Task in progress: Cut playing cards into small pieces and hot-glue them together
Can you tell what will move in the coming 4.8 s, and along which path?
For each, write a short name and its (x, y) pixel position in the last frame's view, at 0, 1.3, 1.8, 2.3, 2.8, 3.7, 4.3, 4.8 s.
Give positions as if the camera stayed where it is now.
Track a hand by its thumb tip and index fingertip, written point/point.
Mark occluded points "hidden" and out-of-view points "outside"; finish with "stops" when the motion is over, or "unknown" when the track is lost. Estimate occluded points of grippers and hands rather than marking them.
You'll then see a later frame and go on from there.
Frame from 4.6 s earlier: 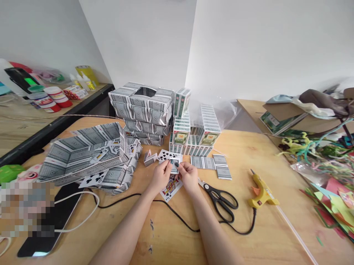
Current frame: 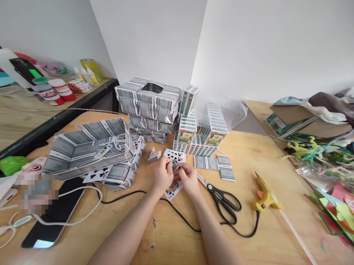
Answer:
playing card (face card): (176, 169) (185, 165) (185, 165) (179, 161) (177, 161) (175, 164) (176, 160) (178, 159)
left hand: (170, 163)/(172, 164) (179, 169)/(184, 161) (178, 169)/(183, 161) (173, 162)/(175, 162) (175, 162)/(177, 159) (173, 156)/(173, 164) (176, 160)/(176, 159) (174, 157)/(174, 160)
right hand: (178, 170)/(173, 166) (190, 163)/(186, 162) (191, 162)/(187, 162) (185, 163)/(183, 159) (175, 169)/(179, 157) (181, 164)/(176, 168) (207, 179)/(205, 177) (225, 214)/(224, 208)

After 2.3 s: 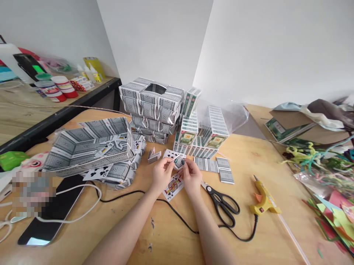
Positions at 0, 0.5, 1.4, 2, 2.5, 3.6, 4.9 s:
black-handled scissors: (220, 201) (220, 201) (220, 201) (220, 201) (213, 200) (184, 190) (183, 189)
left hand: (173, 163)/(175, 163) (176, 163)/(177, 160) (173, 157)/(173, 164) (176, 161)/(176, 160) (174, 157)/(174, 161) stops
right hand: (185, 164)/(183, 160) (175, 169)/(179, 158) (181, 165)/(176, 169) (207, 181)/(204, 179) (223, 216)/(222, 211) (189, 199)/(182, 201) (187, 193)/(181, 202)

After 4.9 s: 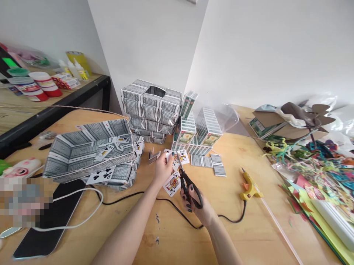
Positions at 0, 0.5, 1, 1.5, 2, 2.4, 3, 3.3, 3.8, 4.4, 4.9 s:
black-handled scissors: (187, 183) (190, 184) (190, 183) (190, 184) (194, 184) (193, 186) (197, 191) (205, 189) (223, 192) stops
left hand: (172, 156)/(172, 161) (173, 157)/(172, 163) (173, 157)/(172, 163) (174, 157)/(172, 164) (176, 157)/(173, 164) (175, 158)/(173, 164) (177, 157)/(174, 164) (176, 157)/(175, 163) (179, 161)/(173, 169) (173, 158)/(169, 166) (178, 161)/(174, 167)
right hand: (189, 187)/(184, 195) (190, 187)/(186, 196) (190, 187)/(186, 197) (190, 187)/(186, 196) (193, 187)/(188, 198) (188, 189)/(184, 197) (190, 191)/(193, 201) (208, 196)/(206, 196) (198, 171)/(194, 173) (178, 164)/(178, 167) (201, 162)/(199, 169)

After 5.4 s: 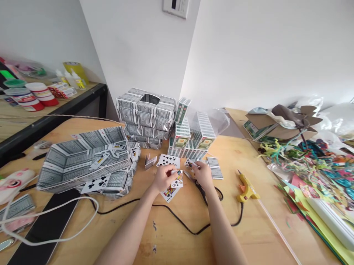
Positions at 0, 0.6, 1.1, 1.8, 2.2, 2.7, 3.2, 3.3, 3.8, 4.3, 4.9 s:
playing card (face card): (177, 177) (179, 167) (179, 167) (178, 167) (183, 172) (177, 167) (175, 165) (175, 165) (176, 165) (174, 165) (173, 165)
black-handled scissors: (216, 193) (216, 193) (216, 193) (216, 193) (216, 193) (206, 191) (205, 195) (204, 196) (203, 186) (211, 191) (211, 191)
small playing card piece: (190, 165) (183, 169) (182, 172) (182, 183) stops
left hand: (179, 173)/(174, 179) (177, 168)/(175, 173) (177, 166)/(173, 174) (176, 165)/(172, 174) (181, 170)/(177, 179) (176, 169)/(172, 172) (173, 166)/(169, 172) (172, 165)/(168, 173) (172, 166)/(168, 175) (172, 167)/(170, 175) (174, 171)/(175, 159)
right hand: (192, 165)/(191, 169) (182, 170)/(183, 172) (180, 170)/(181, 176) (192, 176)/(191, 181) (188, 174)/(186, 179) (216, 199)/(210, 190) (210, 205)/(212, 206) (211, 206)/(211, 207) (208, 188)/(205, 185) (176, 169)/(178, 159) (174, 173)/(171, 166)

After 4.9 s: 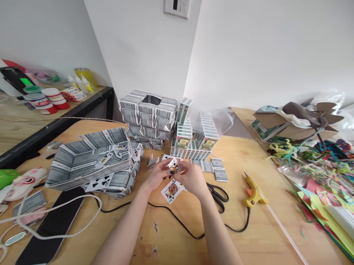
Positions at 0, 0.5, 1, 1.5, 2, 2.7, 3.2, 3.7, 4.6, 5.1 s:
playing card (face card): (174, 166) (172, 167) (173, 169) (170, 168) (168, 169) (172, 167) (173, 166) (175, 168) (178, 165) (177, 168)
left hand: (175, 172)/(176, 160) (174, 168)/(173, 164) (174, 165)/(177, 164) (171, 166)/(176, 161) (168, 166)/(174, 163) (176, 166)/(177, 162) (177, 165)/(179, 162) (173, 162)/(177, 161) (176, 166)/(174, 164) (174, 170)/(176, 171)
right hand: (175, 174)/(172, 167) (171, 171)/(170, 174) (173, 171)/(169, 172) (170, 171)/(166, 175) (167, 174)/(165, 178) (169, 171)/(170, 174) (171, 169)/(172, 175) (176, 168)/(176, 171) (182, 165)/(178, 161) (182, 166)/(177, 163)

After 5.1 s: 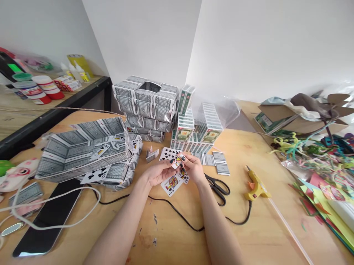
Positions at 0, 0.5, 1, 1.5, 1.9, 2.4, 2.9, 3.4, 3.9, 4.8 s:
playing card (face card): (178, 161) (177, 167) (180, 170) (180, 168) (180, 167) (180, 165) (182, 166) stops
left hand: (174, 163)/(177, 164) (177, 172)/(178, 172) (180, 174)/(183, 175) (181, 173)/(180, 175) (181, 169)/(179, 176) (179, 166)/(176, 174) (180, 168)/(177, 177) (181, 166)/(178, 180) (177, 164)/(176, 175) (181, 166)/(181, 174)
right hand: (183, 158)/(178, 156) (181, 162)/(175, 161) (182, 163)/(176, 164) (181, 162)/(176, 165) (182, 160)/(177, 163) (182, 159)/(178, 163) (182, 160)/(184, 166) stops

